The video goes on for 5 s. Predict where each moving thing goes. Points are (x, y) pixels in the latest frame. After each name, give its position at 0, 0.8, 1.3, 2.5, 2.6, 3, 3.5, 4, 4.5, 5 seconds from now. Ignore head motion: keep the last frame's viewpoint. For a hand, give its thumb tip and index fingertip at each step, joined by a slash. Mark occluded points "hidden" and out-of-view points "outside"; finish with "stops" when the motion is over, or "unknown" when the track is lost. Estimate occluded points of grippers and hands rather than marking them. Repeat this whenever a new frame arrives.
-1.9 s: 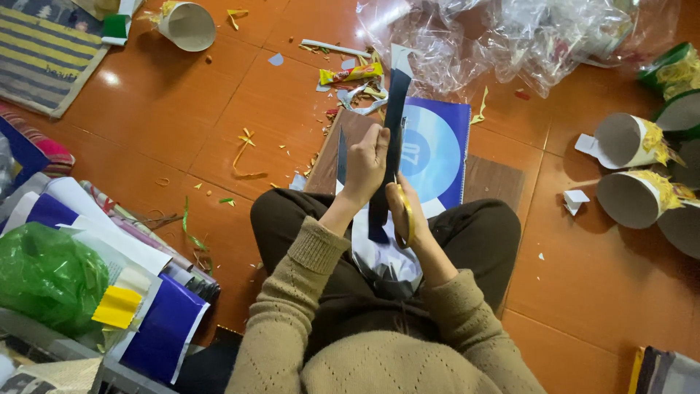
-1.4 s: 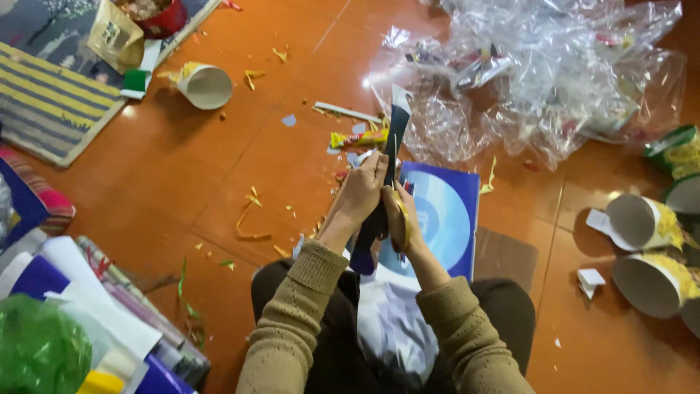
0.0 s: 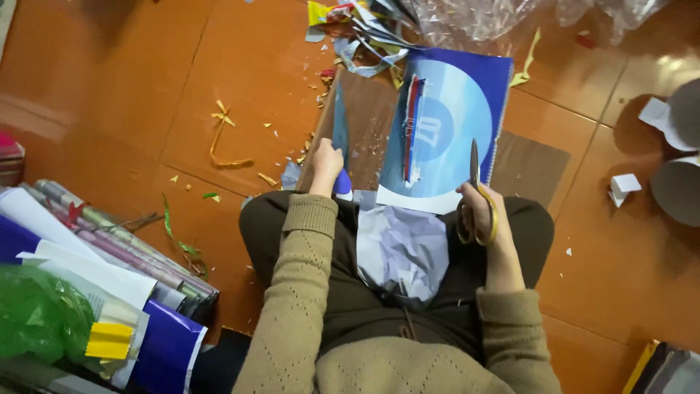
yellow-handled scissors: (476, 195) (455, 178) (439, 218) (395, 196) (395, 196) (398, 206) (403, 206) (403, 190) (406, 175) (416, 153)
blue calendar page marked 07: (446, 129) (448, 132) (440, 107) (434, 101) (434, 101) (437, 108) (440, 121) (441, 117) (444, 113) (443, 108)
left hand: (339, 150)/(332, 144) (419, 184)/(418, 158) (394, 148)/(388, 130) (393, 144)/(389, 141) (393, 144)/(389, 143) (394, 146)/(384, 146) (393, 144)/(385, 152) (395, 142)/(386, 150) (398, 137)/(388, 148) (397, 135)/(386, 146)
right hand: (457, 192)/(453, 195) (435, 179)/(446, 164) (428, 219)/(424, 212) (404, 183)/(381, 190) (403, 183)/(382, 190) (393, 196)/(384, 206) (398, 195)/(388, 207) (402, 175)/(392, 187) (401, 162)/(391, 173) (408, 136)/(393, 150)

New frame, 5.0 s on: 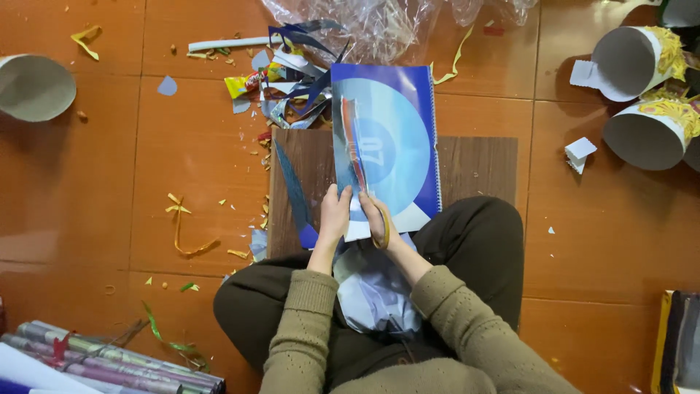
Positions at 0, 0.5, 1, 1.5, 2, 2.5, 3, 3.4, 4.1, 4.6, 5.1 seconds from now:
yellow-handled scissors: (370, 202) (368, 185) (373, 178) (371, 164) (372, 152) (374, 142) (371, 129) (369, 118) (366, 95) (381, 211) (429, 314)
blue calendar page marked 07: (385, 147) (390, 147) (397, 156) (395, 153) (397, 153) (405, 154) (406, 151) (403, 149) (405, 145) (404, 151) (404, 151)
paper strip with red ship picture: hidden hidden (355, 182) (356, 176) (356, 172) (361, 174) (360, 172) (357, 168) (354, 165) (299, 193) (321, 354)
left hand: (349, 187)/(342, 200) (351, 184)/(345, 197) (355, 196)/(350, 209) (356, 196)/(353, 207) (369, 197)/(360, 198) (373, 205)/(368, 198) (373, 207)/(370, 201) (370, 206)/(369, 208) (368, 205)/(367, 208) (324, 203)/(326, 175) (373, 337)/(356, 324)
right hand: (356, 189)/(348, 206) (358, 174)/(356, 193) (361, 174)/(353, 189) (361, 156)/(357, 175) (360, 143)/(359, 162) (360, 133)/(364, 155) (353, 122)/(358, 142) (357, 106)/(354, 127) (353, 79)/(354, 99) (362, 231)/(362, 209) (408, 324)/(401, 308)

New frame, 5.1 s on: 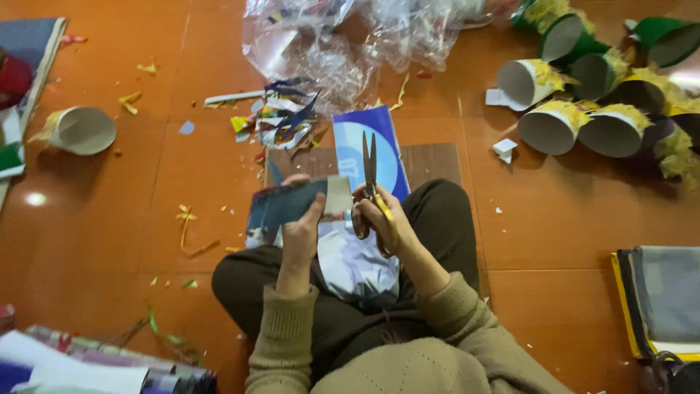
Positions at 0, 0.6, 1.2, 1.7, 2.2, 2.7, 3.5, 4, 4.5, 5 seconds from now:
yellow-handled scissors: (371, 195) (353, 233) (351, 235) (345, 238) (340, 246) (330, 254) (330, 264) (327, 272) (334, 255) (330, 200)
paper strip with red ship picture: (293, 205) (265, 244) (279, 228) (276, 190) (286, 184) (284, 193) (286, 221) (262, 179) (282, 176) (306, 157)
left hand: (328, 194)/(315, 181) (325, 204)/(313, 193) (332, 210)/(309, 195) (312, 205)/(292, 193) (310, 208)/(274, 176) (305, 225)/(273, 187) (270, 214)/(279, 202) (264, 187)/(242, 184) (270, 171)/(267, 170) (293, 152)/(293, 148)
right hand: (357, 203)/(351, 194) (353, 233)/(328, 226) (336, 242)/(331, 241) (334, 249)/(328, 246) (329, 255)/(321, 257) (318, 261)/(313, 266) (323, 281)/(323, 279) (308, 282)/(303, 280) (316, 260)/(325, 280) (320, 201)/(321, 200)

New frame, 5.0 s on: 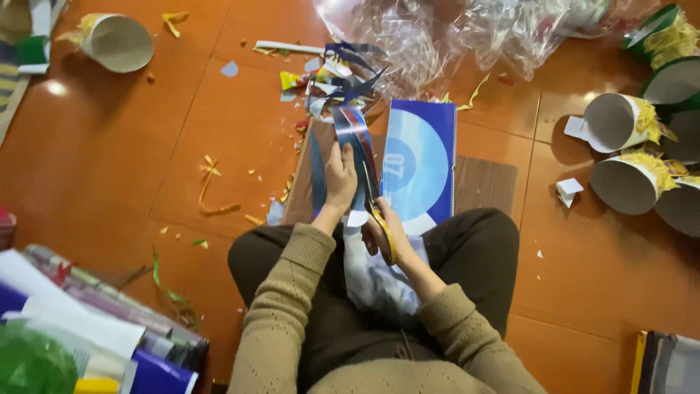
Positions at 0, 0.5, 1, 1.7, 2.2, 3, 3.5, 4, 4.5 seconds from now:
yellow-handled scissors: (375, 214) (376, 204) (375, 206) (370, 194) (370, 191) (373, 175) (376, 158) (378, 156) (382, 156)
paper strip with red ship picture: (359, 155) (361, 144) (365, 146) (361, 151) (365, 155) (372, 153) (381, 146) (387, 141) (387, 140)
dark pointed paper strip with white end: hidden hidden hidden hidden hidden hidden hidden (360, 191) (308, 140)
left hand: (347, 147)/(346, 140) (357, 147)/(357, 154) (362, 151)/(361, 163) (353, 142)/(353, 156) (355, 138)/(357, 151) (361, 144)/(360, 158) (367, 148)/(366, 160) (371, 163)/(370, 153) (311, 146)/(301, 132)
right hand: (365, 214)/(364, 210) (369, 202)/(368, 204) (370, 200)/(366, 197) (365, 186)/(362, 199) (361, 186)/(361, 196) (365, 165)/(360, 175) (367, 148)/(362, 159) (369, 142)/(369, 162) (374, 143)/(372, 158)

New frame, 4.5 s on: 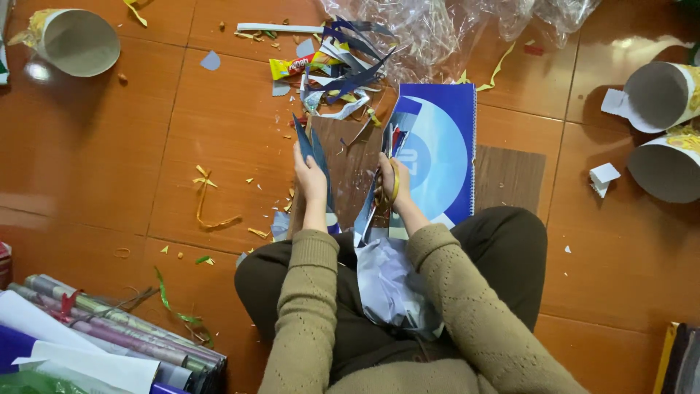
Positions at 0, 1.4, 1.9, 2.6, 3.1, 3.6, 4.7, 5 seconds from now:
yellow-handled scissors: (390, 166) (442, 177) (447, 174) (442, 173) (457, 187) (575, 250) (500, 299) (521, 342)
paper strip with red ship picture: (395, 148) (390, 150) (383, 146) (381, 144) (409, 149) (490, 274) outside (404, 361)
dark pointed paper strip with white end: (305, 151) (315, 180) stops
left hand: (309, 158)/(296, 142) (393, 167)/(363, 154) (383, 168)/(367, 159) (377, 165)/(369, 157) (415, 163)/(417, 157) (450, 309)/(451, 310) (442, 358)/(423, 341) (446, 374)/(430, 330)
right hand: (380, 153)/(378, 168) (431, 180)/(439, 167) (436, 180)/(442, 165) (432, 180)/(439, 164) (447, 179)/(452, 165) (520, 267)/(572, 225) (479, 312)/(480, 282) (524, 353)/(491, 311)

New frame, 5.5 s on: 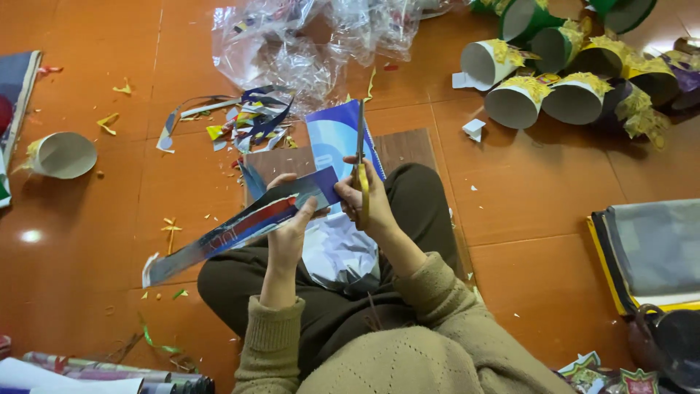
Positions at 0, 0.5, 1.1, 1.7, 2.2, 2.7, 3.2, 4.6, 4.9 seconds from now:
yellow-handled scissors: (361, 171) (331, 195) (321, 203) (329, 200) (331, 209) (328, 209) (326, 217) (320, 240) (323, 239)
paper strip with red ship picture: (252, 222) (237, 210) (251, 208) (248, 203) (232, 169) (278, 160) (284, 154) (271, 166) (272, 164)
left hand: (312, 198)/(290, 174) (277, 177)/(263, 174) (290, 172)/(273, 176) (301, 185)/(282, 164) (295, 176)/(277, 164) (307, 171)/(270, 154) (304, 187)/(276, 139) (256, 148)/(267, 151) (243, 146)/(255, 151)
right hand: (336, 186)/(346, 160) (333, 196)/(312, 194) (310, 206)/(305, 210) (318, 208)/(310, 205) (323, 224)/(317, 221) (314, 217)/(306, 210) (317, 228)/(312, 226) (305, 244)/(307, 255) (306, 240)/(310, 254)

